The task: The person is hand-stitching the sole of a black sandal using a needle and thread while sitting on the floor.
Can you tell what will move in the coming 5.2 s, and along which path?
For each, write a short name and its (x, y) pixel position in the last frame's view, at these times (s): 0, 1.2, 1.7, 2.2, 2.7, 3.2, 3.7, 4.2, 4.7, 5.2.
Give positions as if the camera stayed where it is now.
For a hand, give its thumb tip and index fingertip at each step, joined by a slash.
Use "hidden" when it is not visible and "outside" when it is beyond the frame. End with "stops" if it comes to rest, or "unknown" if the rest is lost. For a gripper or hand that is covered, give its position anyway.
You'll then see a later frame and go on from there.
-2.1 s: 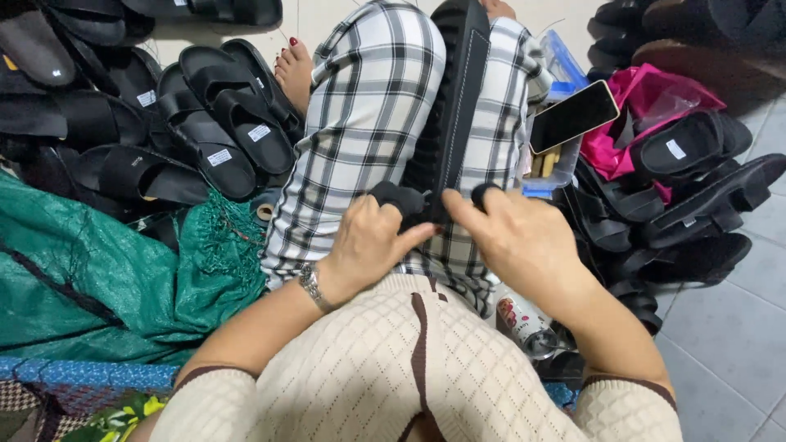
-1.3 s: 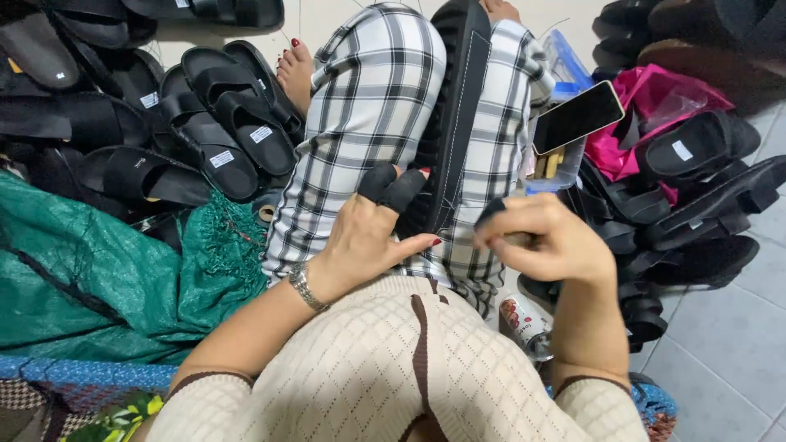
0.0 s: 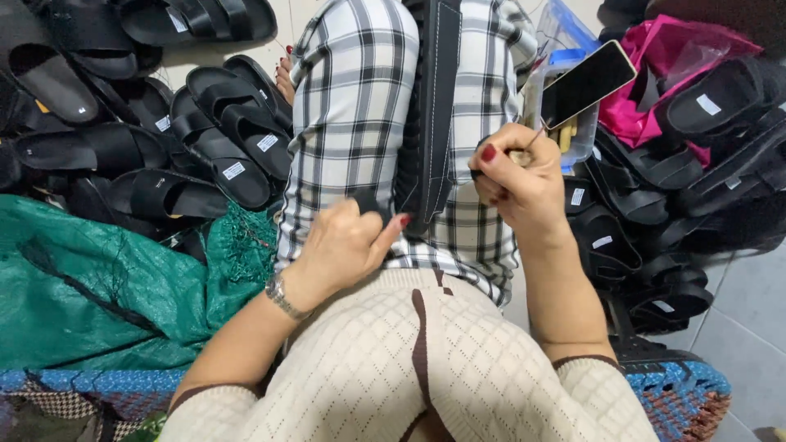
black sandal with white stitching: (430, 110) (430, 110) (412, 125) (406, 126) (411, 134) (426, 133) stops
wooden-handled stitching awl: (522, 155) (592, 167) (472, 217) (461, 218) (446, 214) (431, 209) (438, 212) (496, 224) (616, 190) (511, 209)
thin sewing thread: (440, 182) (428, 217) (417, 225) (417, 225) (412, 218) (407, 210) (425, 215) (430, 220) (421, 202) (433, 211)
left hand: (405, 230)/(364, 243) (286, 215)/(288, 218) (400, 251)/(405, 147) (402, 250)/(408, 149) (416, 247)/(408, 153) (383, 236)/(391, 219) (421, 246)/(397, 212) (425, 241)/(406, 174) (321, 199)/(320, 198) (400, 256)/(400, 262)
right hand: (488, 148)/(481, 161) (558, 168)/(562, 148) (466, 229)/(433, 206) (471, 237)/(431, 205) (448, 237)/(422, 211) (447, 220)/(438, 208) (489, 245)/(450, 215) (471, 250)/(466, 251) (570, 158)/(574, 147) (474, 215)/(471, 220)

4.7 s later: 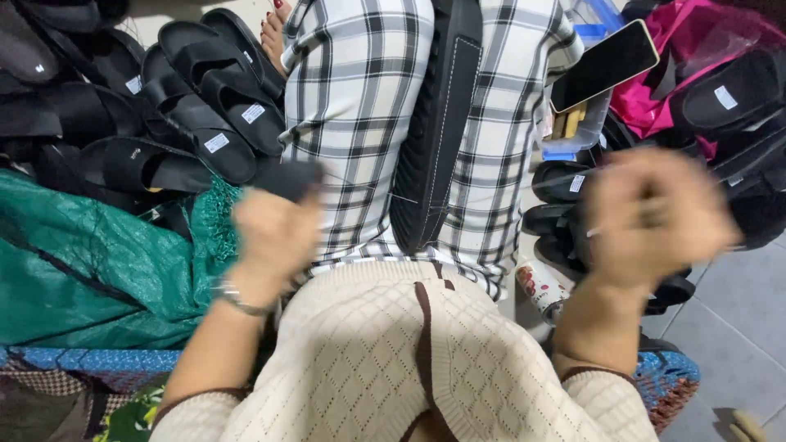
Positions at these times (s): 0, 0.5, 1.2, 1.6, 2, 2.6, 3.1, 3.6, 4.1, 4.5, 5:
wooden-handled stitching awl: (651, 211) (530, 222) (507, 213) (494, 208) (489, 206) (450, 206) (445, 200) (510, 230) (610, 204) (713, 177) (530, 212)
thin sewing thread: (430, 205) (443, 217) (436, 206) (430, 210) (430, 210) (424, 209) (435, 205) (430, 201) stops
left hand: (319, 195)/(318, 193) (406, 266)/(404, 269) (255, 212)/(249, 214) (407, 237)/(420, 130) (432, 238)/(430, 136) (407, 225)/(377, 209) (423, 238)/(414, 215) (416, 241)/(388, 165) (420, 230)/(408, 173) (251, 168)/(237, 169) (412, 263)/(415, 244)
right hand: (603, 170)/(608, 158) (488, 225)/(484, 231) (558, 153)/(574, 110) (487, 222)/(456, 195) (496, 228)/(454, 192) (466, 216)/(463, 193) (468, 208)/(454, 196) (472, 238)/(475, 201) (494, 223)/(476, 207) (697, 142)/(697, 115) (488, 230)/(489, 235)

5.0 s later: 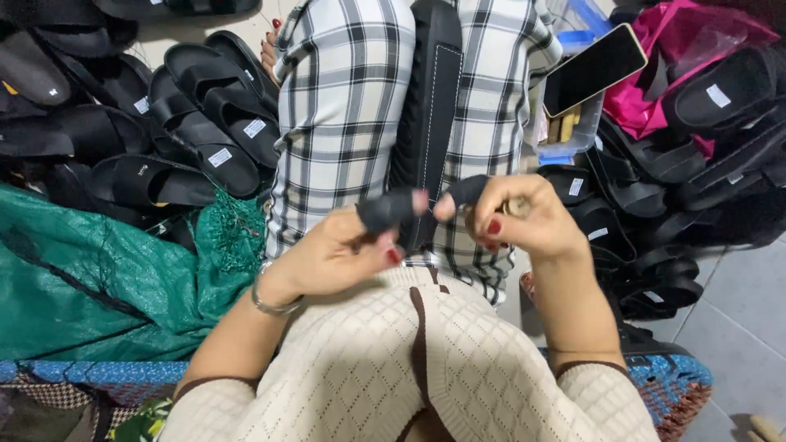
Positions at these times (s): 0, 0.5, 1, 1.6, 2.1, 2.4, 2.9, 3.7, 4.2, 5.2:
black sandal with white stitching: (426, 125) (426, 125) (423, 139) (427, 145) (433, 144) (431, 143) (438, 145) (416, 163) (429, 150) (419, 143)
wooden-handled stitching awl: (517, 206) (497, 168) (431, 182) (457, 197) (478, 209) (476, 208) hidden hidden (435, 203) (404, 202)
thin sewing thread: (426, 196) (429, 193) (421, 202) (411, 214) (411, 214) (411, 214) hidden hidden (411, 207) (400, 207)
left hand: (402, 258)/(405, 240) (366, 260)/(331, 276) (411, 248)/(390, 221) (350, 210)/(313, 120) (401, 257)/(409, 140) (406, 254)/(414, 145) (420, 249)/(425, 153) (405, 263)/(398, 165) (392, 224)/(396, 206) (420, 243)/(390, 217)
right hand: (477, 225)/(478, 230) (451, 152)/(465, 144) (408, 176)/(450, 91) (482, 222)/(460, 186) (476, 224)/(439, 195) (480, 228)/(436, 195) (467, 226)/(435, 201) (442, 223)/(428, 212) (468, 216)/(460, 205) (454, 220)/(424, 200)

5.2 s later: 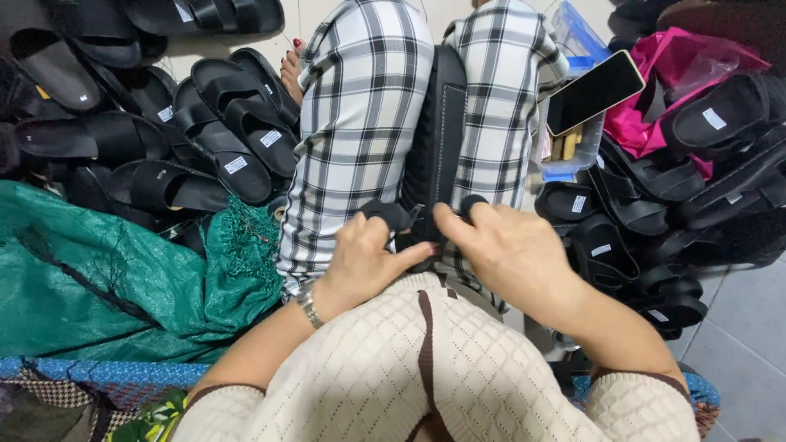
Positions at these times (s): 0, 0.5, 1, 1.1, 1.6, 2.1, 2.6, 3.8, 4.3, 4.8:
wooden-handled stitching awl: (420, 209) (504, 226) (489, 226) (470, 233) (503, 224) (525, 194) (496, 221) hidden (439, 200) (518, 240)
thin sewing thread: (415, 214) (440, 215) (453, 213) (449, 215) (448, 214) (446, 213) (435, 212) (420, 216) (418, 209) (408, 210)
left hand: (433, 249)/(404, 223) (447, 263)/(401, 217) (445, 258)/(410, 231) (422, 240)/(399, 232) (386, 218)/(367, 219) (417, 254)/(372, 257) (249, 163)/(219, 136) (414, 240)/(382, 217) (418, 235)/(412, 211) (427, 240)/(400, 171)
right hand: (468, 227)/(439, 207) (461, 234)/(463, 226) (493, 233)/(488, 226) (485, 229)/(483, 226) (494, 225)/(487, 195) (488, 184)/(485, 196) (503, 216)/(479, 184) (471, 225)/(447, 202) (461, 207)/(442, 184) (549, 260)/(519, 224)

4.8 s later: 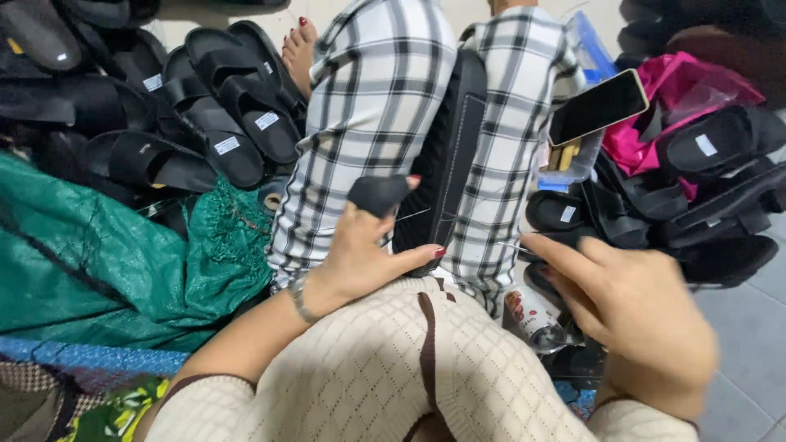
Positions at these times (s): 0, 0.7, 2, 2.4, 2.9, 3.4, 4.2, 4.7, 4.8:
black sandal with white stitching: (447, 162) (445, 159) (465, 168) (465, 168) (464, 163) (456, 165) stops
wooden-handled stitching awl: (531, 252) (527, 259) (542, 186) (528, 200) (511, 215) (486, 210) (446, 202) (438, 200) (440, 197)
thin sewing thread: (420, 214) (449, 220) (458, 201) (443, 220) (435, 215) (435, 215) (432, 209) stops
left hand: (437, 245)/(415, 173) (449, 258)/(409, 228) (421, 245)/(377, 248) (248, 150)/(229, 173) (426, 250)/(451, 141) (439, 251)/(455, 143) (434, 239)/(425, 210) (422, 219)/(422, 202) (437, 241)/(428, 220)
right hand: (561, 274)/(533, 236) (512, 265)/(506, 259) (497, 168)/(498, 175) (573, 190)/(562, 151) (498, 228)/(472, 200) (489, 237)/(460, 204) (476, 213)/(468, 203) (477, 212)/(460, 194) (478, 214)/(460, 194)

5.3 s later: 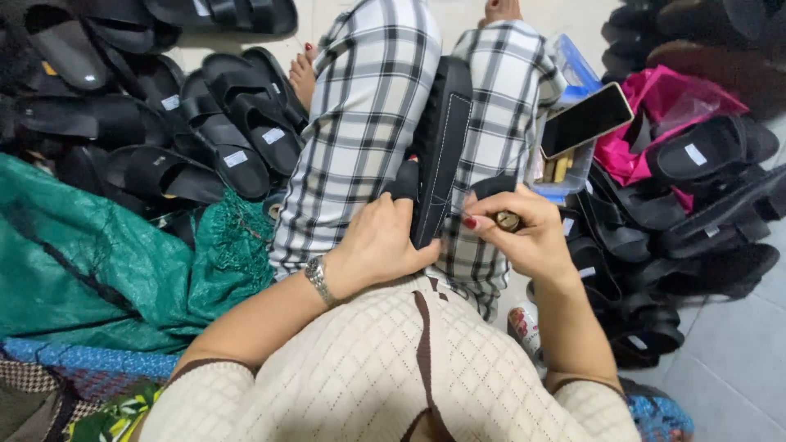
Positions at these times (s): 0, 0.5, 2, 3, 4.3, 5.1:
black sandal with white stitching: (440, 157) (440, 176) stops
wooden-handled stitching awl: (506, 220) (496, 229) hidden hidden (450, 201) (435, 198)
thin sewing thread: (441, 203) (438, 214) (455, 207) (449, 212) (429, 208) (421, 200)
left hand: (442, 248)/(403, 223) (433, 255)/(405, 234) (337, 178)/(323, 172) (283, 214)/(276, 220) (426, 237)/(407, 206) (409, 207)/(411, 192)
right hand: (464, 225)/(465, 215) (454, 233)/(459, 215) (605, 215)/(608, 176) (555, 176)/(559, 144) (466, 209)/(465, 192) (469, 213)/(457, 197)

